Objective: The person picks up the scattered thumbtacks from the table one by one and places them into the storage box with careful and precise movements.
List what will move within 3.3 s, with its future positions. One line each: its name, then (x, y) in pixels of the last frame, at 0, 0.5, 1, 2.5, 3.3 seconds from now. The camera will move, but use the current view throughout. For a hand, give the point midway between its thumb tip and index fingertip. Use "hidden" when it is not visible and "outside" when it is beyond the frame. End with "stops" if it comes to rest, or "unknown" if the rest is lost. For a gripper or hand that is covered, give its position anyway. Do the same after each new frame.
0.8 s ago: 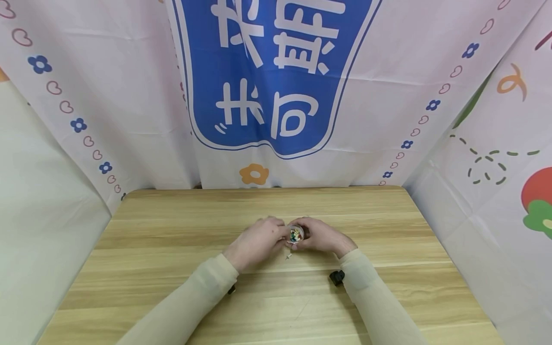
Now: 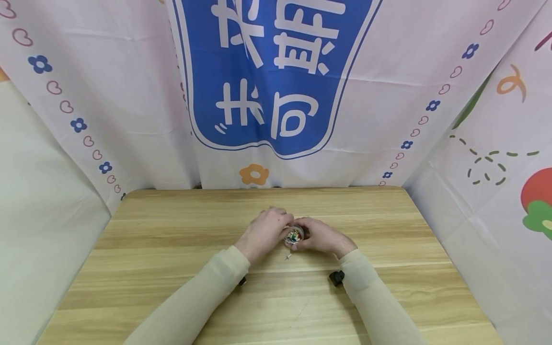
left hand: (284, 229) (282, 236) (281, 253) (278, 261) (285, 240)

